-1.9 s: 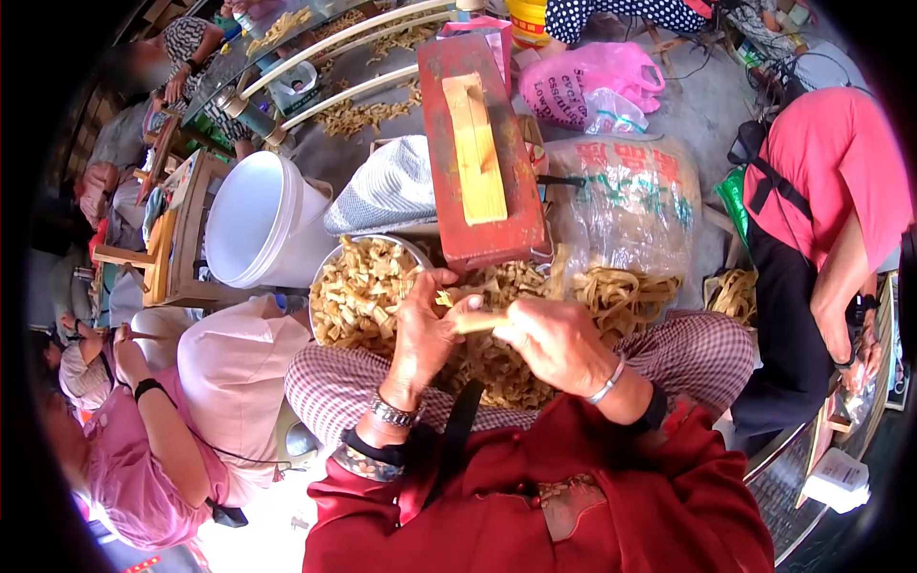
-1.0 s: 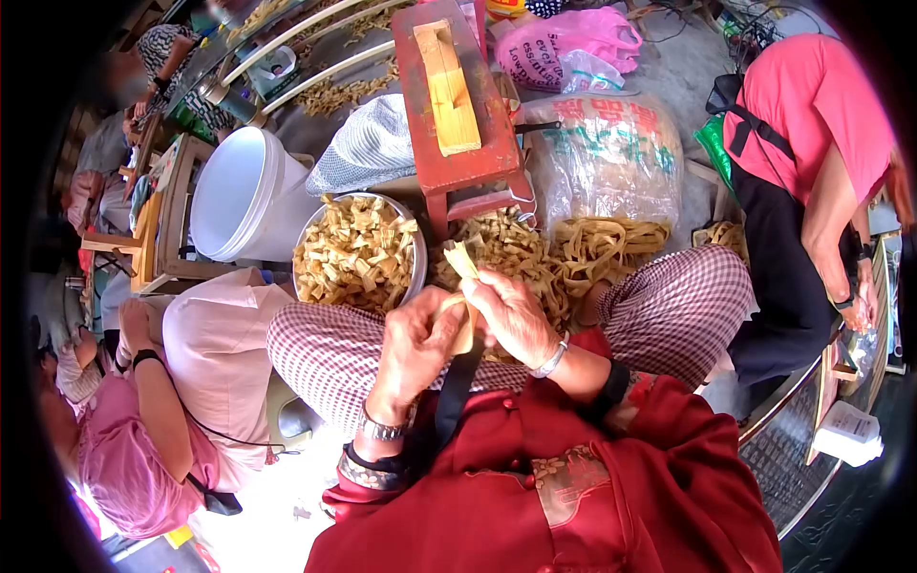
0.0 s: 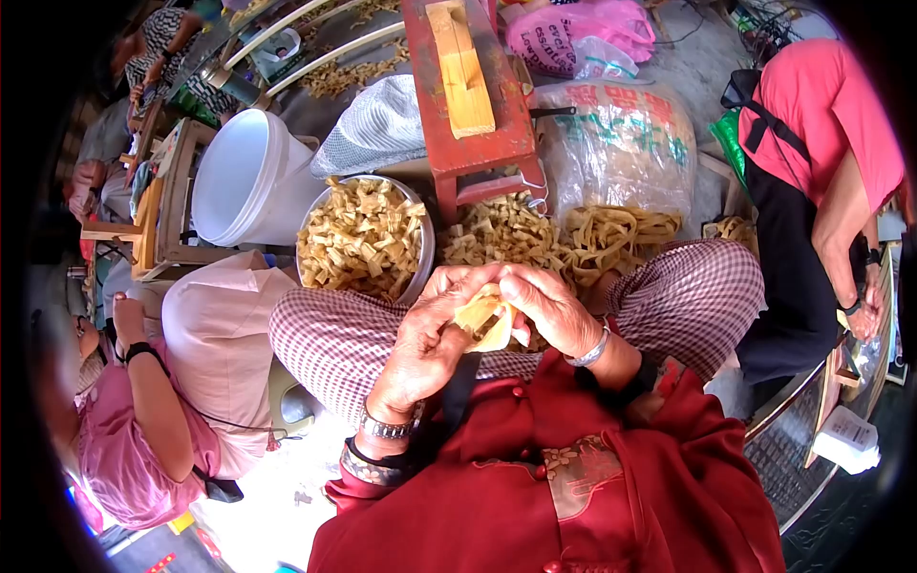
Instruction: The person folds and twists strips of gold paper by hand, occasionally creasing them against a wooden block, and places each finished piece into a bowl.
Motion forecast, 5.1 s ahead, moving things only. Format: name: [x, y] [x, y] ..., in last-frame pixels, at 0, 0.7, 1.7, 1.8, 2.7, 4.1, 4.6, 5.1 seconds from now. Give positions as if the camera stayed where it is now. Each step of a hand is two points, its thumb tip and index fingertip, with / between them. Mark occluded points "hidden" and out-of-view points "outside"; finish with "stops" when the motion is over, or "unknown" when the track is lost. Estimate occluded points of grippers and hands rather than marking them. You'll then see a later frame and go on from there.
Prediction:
short gold paper strip: [486, 318] [491, 317] [461, 286] [453, 283] [472, 83] [505, 294] [492, 331] [497, 333]
left hand: [486, 326]/[495, 271] [484, 280]/[493, 259] [457, 270]/[467, 272] [457, 269]/[460, 271] [421, 79]/[423, 88] [492, 313]/[483, 329] [480, 315]/[474, 309] [503, 332]/[511, 294]
right hand: [505, 279]/[484, 292] [496, 269]/[493, 259] [505, 299]/[502, 285] [489, 302]/[493, 303] [526, 92]/[542, 99] [511, 269]/[496, 263] [499, 315]/[497, 319] [519, 295]/[495, 302]

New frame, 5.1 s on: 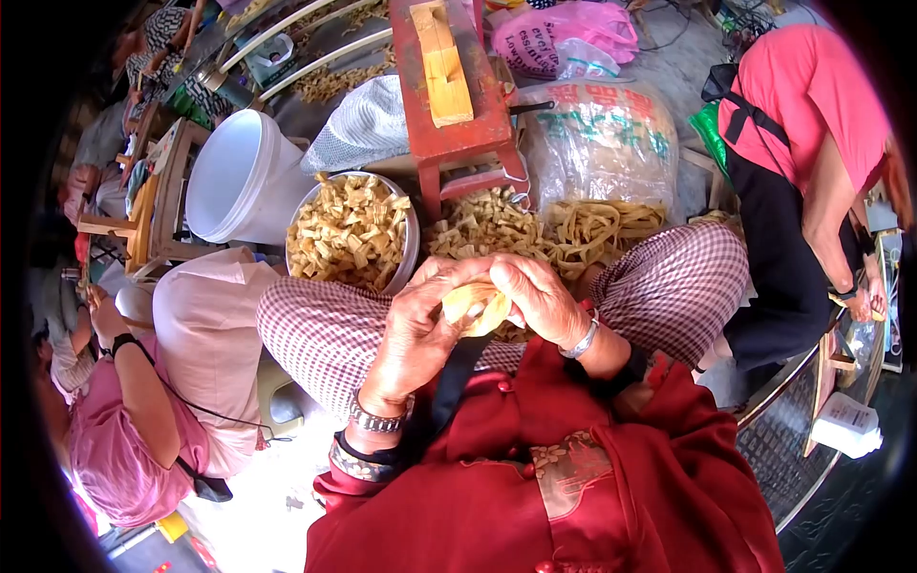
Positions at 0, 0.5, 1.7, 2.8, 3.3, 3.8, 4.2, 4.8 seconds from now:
short gold paper strip: [476, 307] [470, 310] [427, 267] [470, 135] [451, 270] [453, 261] [461, 279] [463, 265]
left hand: [481, 304]/[487, 265] [445, 273]/[484, 275] [399, 250]/[403, 251] [418, 111]/[411, 125] [449, 227]/[473, 244] [449, 253]/[459, 268] [450, 277]/[447, 264] [479, 277]/[473, 231]
right hand: [496, 268]/[474, 279] [475, 272]/[472, 253] [481, 276]/[496, 290] [505, 142]/[511, 142] [436, 326]/[444, 321] [458, 246]/[458, 241] [457, 261]/[465, 268] [477, 246]/[462, 254]

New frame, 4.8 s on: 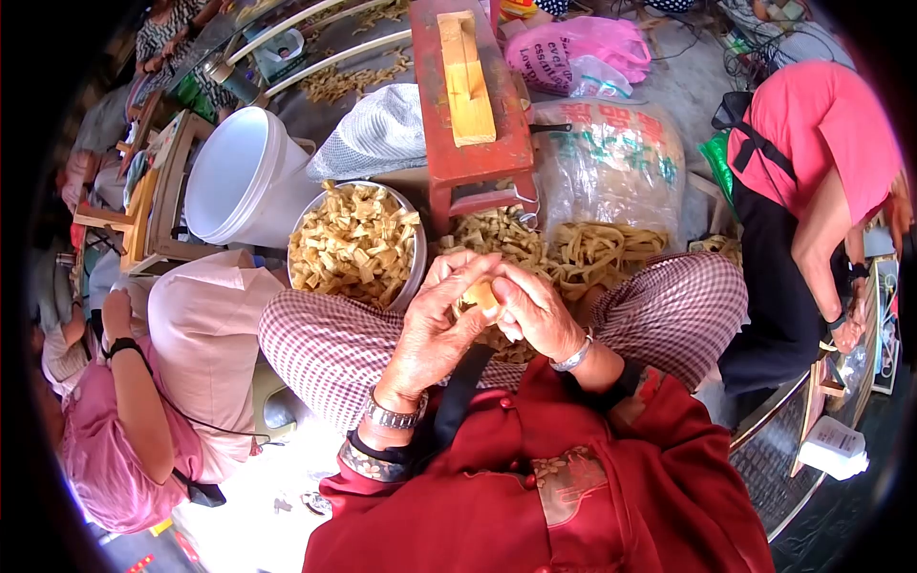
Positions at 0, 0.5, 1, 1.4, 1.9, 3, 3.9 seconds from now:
short gold paper strip: [481, 297] [481, 311] [476, 297] [468, 296] [478, 308] [511, 306] [499, 271]
left hand: [497, 310]/[494, 263] [459, 272]/[505, 278] [427, 264]/[467, 271] [453, 283]/[456, 285] [419, 327]/[436, 315] [525, 323]/[546, 306] [495, 258]/[495, 255]
right hand: [497, 279]/[479, 284] [508, 281]/[502, 273] [514, 308]/[521, 303] [501, 313]/[510, 308] [540, 304]/[544, 301] [516, 304]/[486, 261] [514, 307]/[517, 298]

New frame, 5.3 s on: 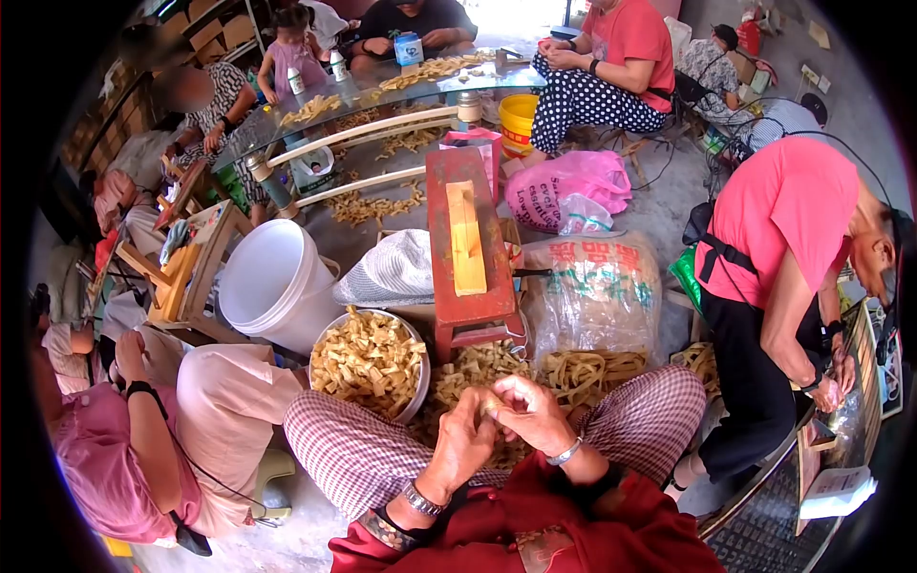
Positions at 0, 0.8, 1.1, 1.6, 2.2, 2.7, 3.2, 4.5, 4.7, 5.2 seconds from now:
short gold paper strip: [491, 407] [486, 404] [497, 410] [508, 393] [518, 393] [514, 393] [480, 250] [473, 272] [467, 285] [466, 256]
left hand: [491, 416]/[493, 404] [485, 402]/[484, 396] [493, 413]/[498, 403] [488, 412]/[489, 386] [493, 413]/[493, 390] [485, 411]/[493, 404] [453, 244]/[450, 251] [450, 247]/[450, 251] [453, 259]/[452, 263] [459, 253]/[458, 252]
right hand: [491, 409]/[496, 395] [506, 389]/[491, 390] [505, 392]/[497, 404] [531, 369]/[523, 378] [496, 400]/[493, 404] [520, 380]/[520, 379] [495, 241]/[495, 242] [488, 260]/[487, 270] [479, 286]/[478, 292] [475, 251]/[474, 253]

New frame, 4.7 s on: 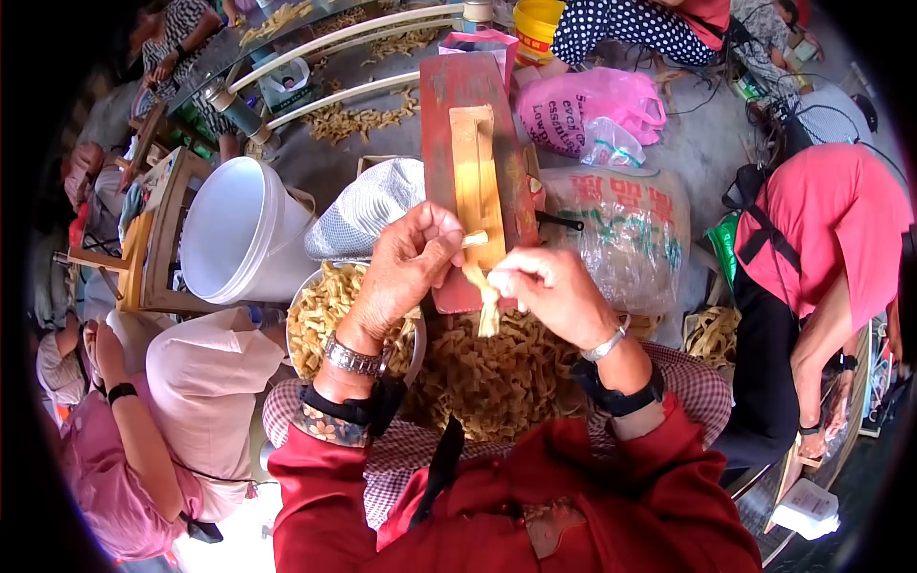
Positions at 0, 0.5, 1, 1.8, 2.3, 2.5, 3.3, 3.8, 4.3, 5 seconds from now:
short gold paper strip: [480, 272] [481, 232] [483, 200] [447, 260] [454, 327] [462, 333] hidden hidden hidden hidden
long gold paper strip: hidden hidden hidden hidden hidden hidden [552, 368] [534, 385] [521, 385] [501, 359]
left hand: [460, 233]/[459, 237] [470, 225]/[468, 224] [468, 191]/[468, 192] [438, 252]/[436, 254] [446, 327]/[445, 326] [451, 329]/[452, 330] [472, 345]/[471, 342] [474, 352]/[472, 348] [502, 381]/[504, 385] [460, 360]/[475, 355]
right hand: [498, 276]/[495, 279] [496, 227]/[494, 226] [498, 194]/[495, 197] [563, 187]/[564, 178] [591, 315]/[587, 316] [592, 351]/[590, 353] [521, 397]/[525, 392] [475, 420]/[478, 421] [449, 433]/[446, 430] [467, 427]/[456, 413]

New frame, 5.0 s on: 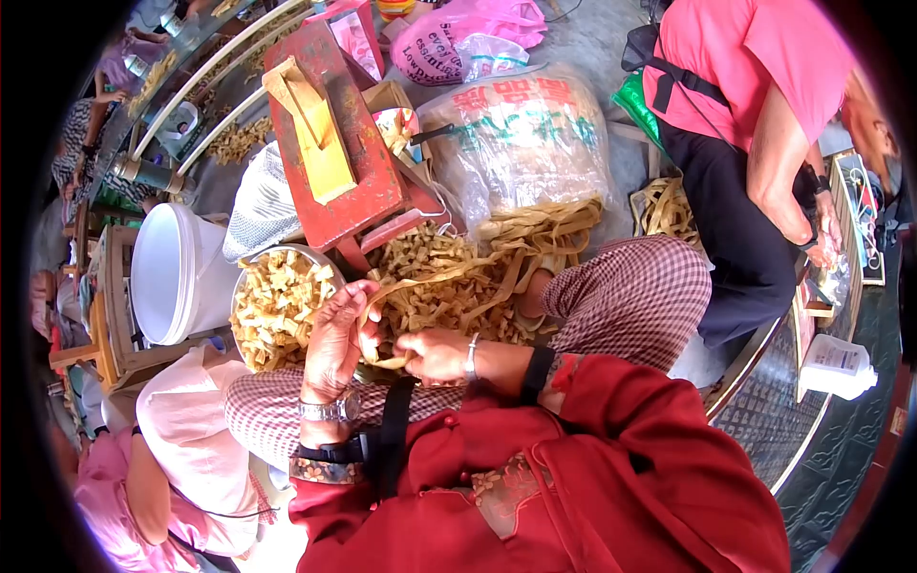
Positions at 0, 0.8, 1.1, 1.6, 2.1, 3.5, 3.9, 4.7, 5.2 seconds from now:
long gold paper strip: [408, 282] [395, 286] [419, 279] [429, 314] [429, 301] [496, 218] [516, 238] [441, 311] [418, 293]
left hand: [357, 294]/[373, 285] [337, 282]/[358, 276] [361, 290]/[372, 287] [420, 316]/[422, 304] [379, 380]/[395, 362] [354, 323]/[362, 323] [433, 317]/[435, 304] [418, 301]/[423, 308] [406, 322]/[401, 315]
right hand: [404, 366]/[393, 357] [454, 337]/[469, 326] [382, 341]/[375, 338] [389, 403]/[384, 397] [531, 213]/[469, 206] [679, 92]/[671, 85] [627, 88]/[606, 63] [451, 281]/[438, 299] [432, 284]/[432, 299]

